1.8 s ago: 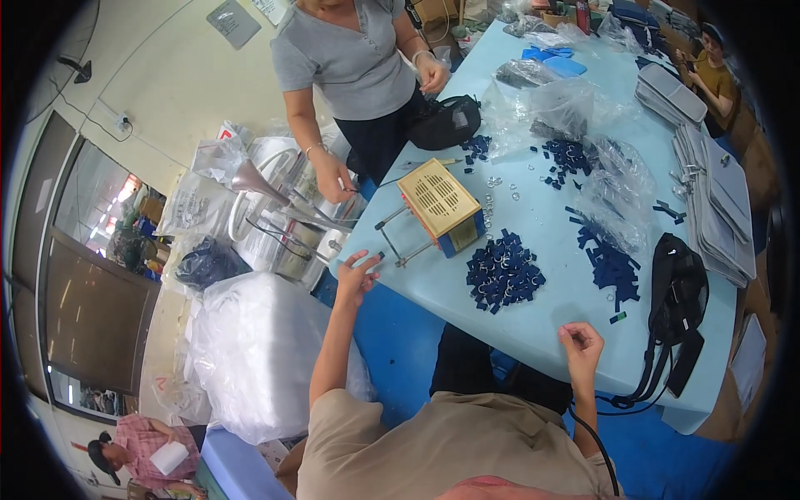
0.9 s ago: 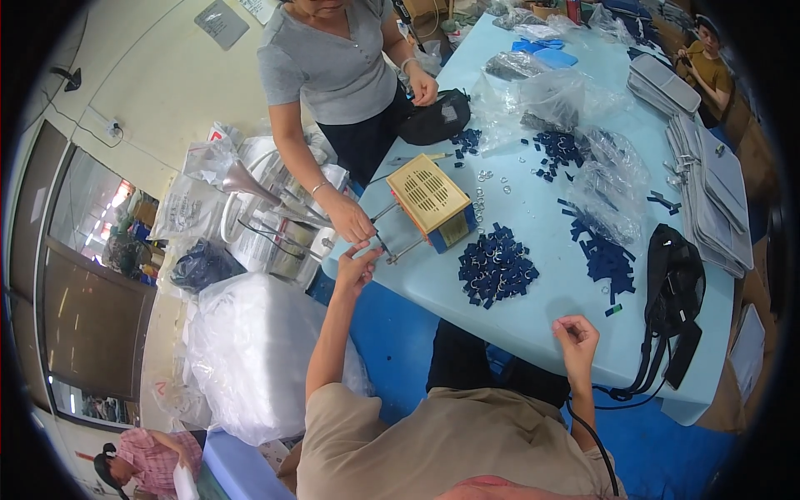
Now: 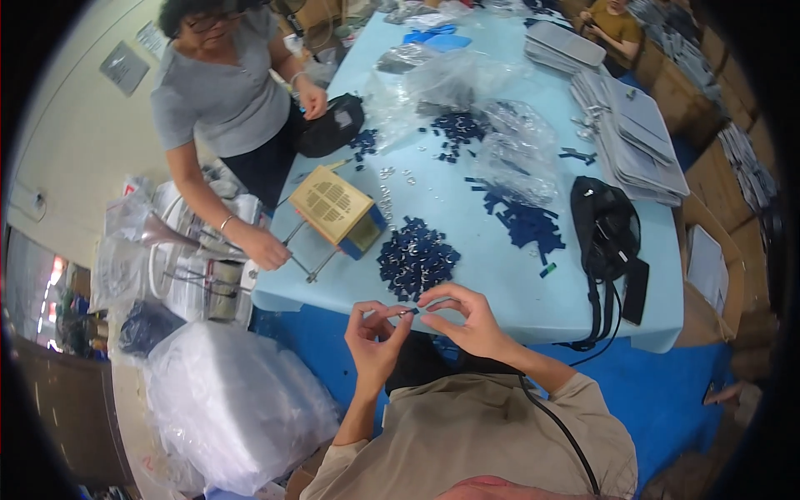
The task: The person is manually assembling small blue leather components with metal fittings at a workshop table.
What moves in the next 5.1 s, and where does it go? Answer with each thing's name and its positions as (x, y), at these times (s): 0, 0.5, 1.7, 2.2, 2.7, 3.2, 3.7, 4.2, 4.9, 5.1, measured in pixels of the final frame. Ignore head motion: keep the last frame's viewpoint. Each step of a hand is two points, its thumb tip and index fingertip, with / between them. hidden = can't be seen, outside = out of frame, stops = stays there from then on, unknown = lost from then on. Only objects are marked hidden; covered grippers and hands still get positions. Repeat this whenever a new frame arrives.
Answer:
blue leather loop with metal ring: (411, 311) (440, 291) hidden hidden hidden hidden hidden hidden hidden hidden
blue leather strip: hidden hidden hidden hidden (502, 284) (475, 312) (470, 315) (461, 326) (469, 326) (459, 322)
left hand: (405, 315)/(382, 309) (438, 297)/(433, 287) (401, 176)/(397, 176) (404, 170)/(406, 168) (439, 278)/(437, 269) (460, 318)/(461, 305) (457, 321)/(459, 307) (457, 330)/(460, 322) (463, 324)/(455, 315) (458, 326)/(454, 316)
right hand: (429, 315)/(426, 303) (476, 294)/(477, 283) (522, 244)/(518, 232) (519, 251)/(522, 249) (509, 296)/(507, 289) (486, 316)/(486, 308) (481, 320)/(480, 312) (476, 328)/(474, 322) (474, 332)/(476, 319) (472, 333)/(469, 326)

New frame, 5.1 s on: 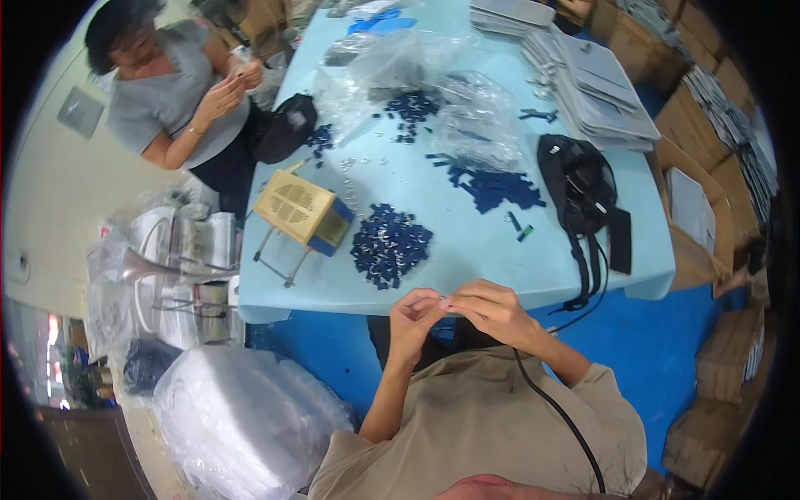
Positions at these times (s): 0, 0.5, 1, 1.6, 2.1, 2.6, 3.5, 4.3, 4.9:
blue leather strip: (445, 300) (339, 283) (275, 271) (277, 269) (275, 272) (417, 268) (451, 231) stops
blue leather strip: hidden hidden hidden hidden hidden hidden hidden (489, 203) (475, 229)
left hand: (445, 304)/(439, 295) (380, 297)/(376, 290) (274, 273)/(267, 274) (277, 270)/(269, 269) (276, 273)/(267, 271) (380, 289)/(361, 282) (360, 186)/(361, 184) (362, 182)/(365, 183) (445, 227)/(448, 219)
right hand: (458, 308)/(454, 302) (462, 298)/(462, 288) (483, 261)/(482, 259) (483, 262)/(482, 260) (483, 261)/(483, 259) (430, 280)/(425, 266) (477, 234)/(477, 216) (495, 207)/(493, 200) (483, 237)/(480, 227)

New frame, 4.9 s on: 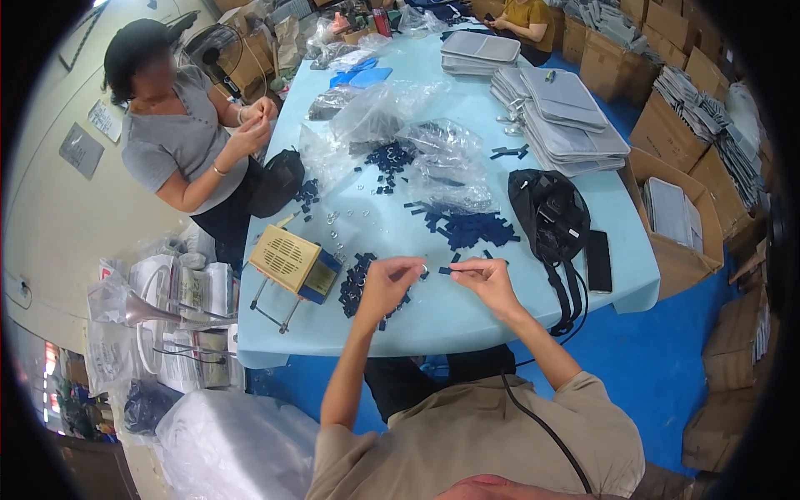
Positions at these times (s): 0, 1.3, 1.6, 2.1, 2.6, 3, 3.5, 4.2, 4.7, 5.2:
blue leather strip: (446, 270) (431, 297) (434, 299) (428, 309) (428, 310) (427, 312) (430, 315) (261, 333) (273, 319) (274, 317)
small metal D-ring: (424, 266) (426, 298) (432, 301) hidden hidden hidden hidden hidden hidden hidden
left hand: (418, 271)/(421, 263) (422, 300)/(426, 289) (428, 303)/(429, 289) (423, 307)/(425, 300) (425, 316)/(423, 309) (426, 318)/(421, 309) (425, 323)/(423, 314) (261, 335)/(256, 335) (272, 320)/(266, 320) (272, 319)/(265, 321)
right hand: (454, 276)/(451, 267) (441, 299)/(436, 291) (440, 301)/(438, 296) (435, 314)/(429, 304) (435, 313)/(430, 307) (435, 314)/(430, 306) (437, 317)/(434, 308) (445, 303)/(443, 301) stops

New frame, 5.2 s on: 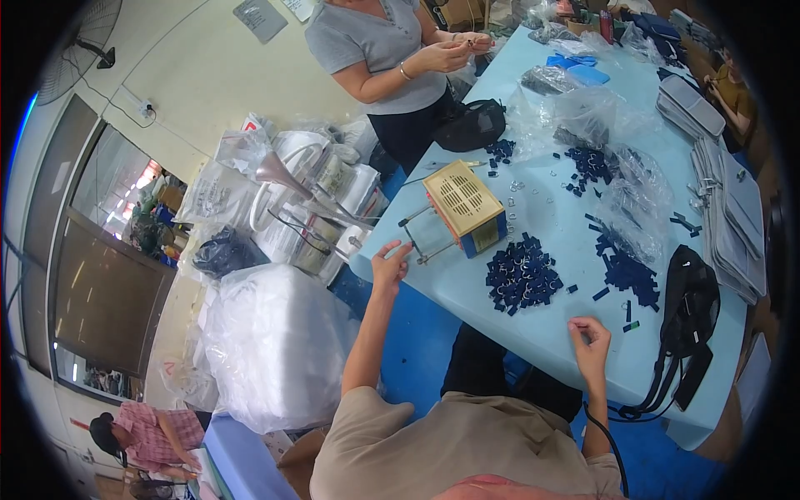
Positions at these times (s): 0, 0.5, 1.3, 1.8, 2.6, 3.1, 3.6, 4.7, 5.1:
blue leather strip: (411, 244) (410, 244) (530, 318) hidden hidden hidden hidden hidden hidden
blue leather strip: (600, 294) (600, 294) (600, 294) (594, 300) (584, 311) (584, 312) (557, 332) (549, 339) (553, 347)
small metal D-ring: hidden hidden hidden hidden hidden (540, 325) (541, 329) (553, 340) hidden
left hand: (410, 245)/(400, 242) (408, 245)/(398, 243) (525, 322)/(513, 309) (529, 272)/(525, 264) (542, 199)/(539, 196) (538, 323)/(538, 319) (536, 328)/(537, 322) (537, 338)/(552, 331) (543, 344)/(551, 338)
right hand: (572, 325)/(572, 323) (572, 324)/(571, 322) (537, 322)/(540, 307) (583, 310)/(589, 295) (594, 318)/(596, 307) (591, 318)/(593, 315) (568, 339)/(568, 331) (559, 349)/(562, 347) (557, 356)/(557, 355)

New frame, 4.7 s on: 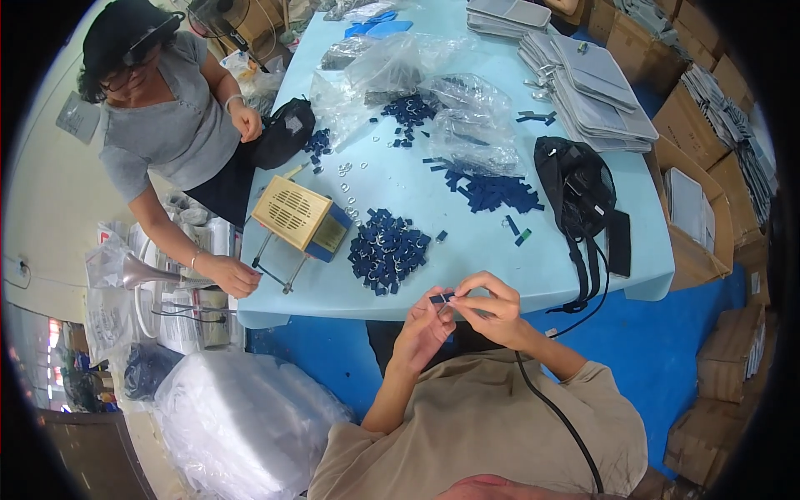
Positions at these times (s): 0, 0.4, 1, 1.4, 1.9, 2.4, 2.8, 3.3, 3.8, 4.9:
blue leather strip: (440, 299) (444, 305) (427, 314) (430, 317) (430, 309) (431, 297) (309, 312) (274, 284) (270, 283) (336, 301)
left hand: (428, 304)/(440, 288) (440, 304)/(446, 293) (442, 312)/(434, 300) (438, 314)/(430, 302) (436, 308)/(433, 302) (437, 301)/(433, 296) (315, 315)/(306, 314) (270, 289)/(264, 287) (271, 286)/(266, 283) (336, 304)/(314, 296)
right hand: (456, 302)/(456, 300) (459, 309)/(457, 308) (447, 313)/(442, 305) (444, 306)/(440, 303) (446, 303)/(442, 299) (444, 293)/(443, 288) (456, 283)/(456, 281) (462, 278)/(462, 277) (462, 277)/(461, 277) (425, 292)/(422, 285)

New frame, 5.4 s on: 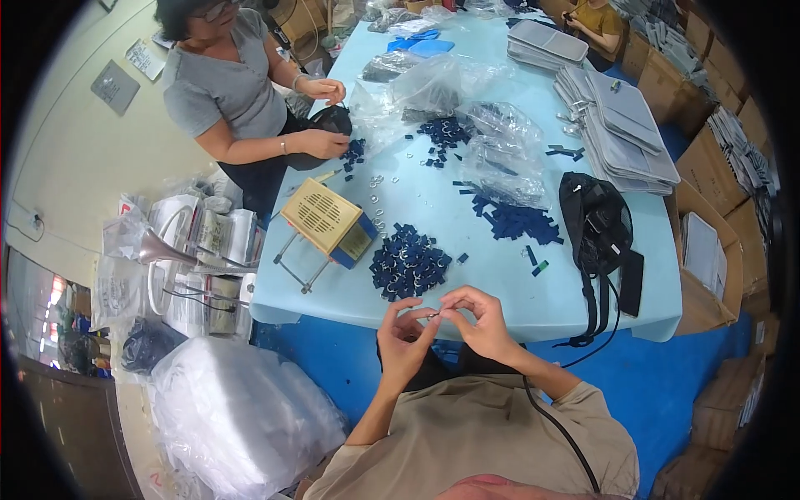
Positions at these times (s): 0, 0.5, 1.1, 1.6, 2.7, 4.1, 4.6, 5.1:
blue leather strip: hidden hidden hidden (515, 234) (470, 289) (455, 314) (454, 314) (447, 310)
small metal D-ring: hidden hidden hidden hidden (462, 289) (449, 313) hidden hidden
left hand: (435, 319)/(418, 301) (418, 279)/(416, 270) (382, 204)/(383, 206) (382, 201)/(384, 201) (459, 292)/(463, 284) (448, 317)/(443, 309) (452, 322)/(448, 313) (447, 317)/(439, 309)
right hand: (443, 313)/(442, 303) (454, 264)/(454, 250) (483, 264)/(483, 254) (517, 238)/(517, 232) (479, 291)/(473, 283) (463, 317)/(457, 306) (464, 318)/(458, 309) (458, 318)/(452, 309)

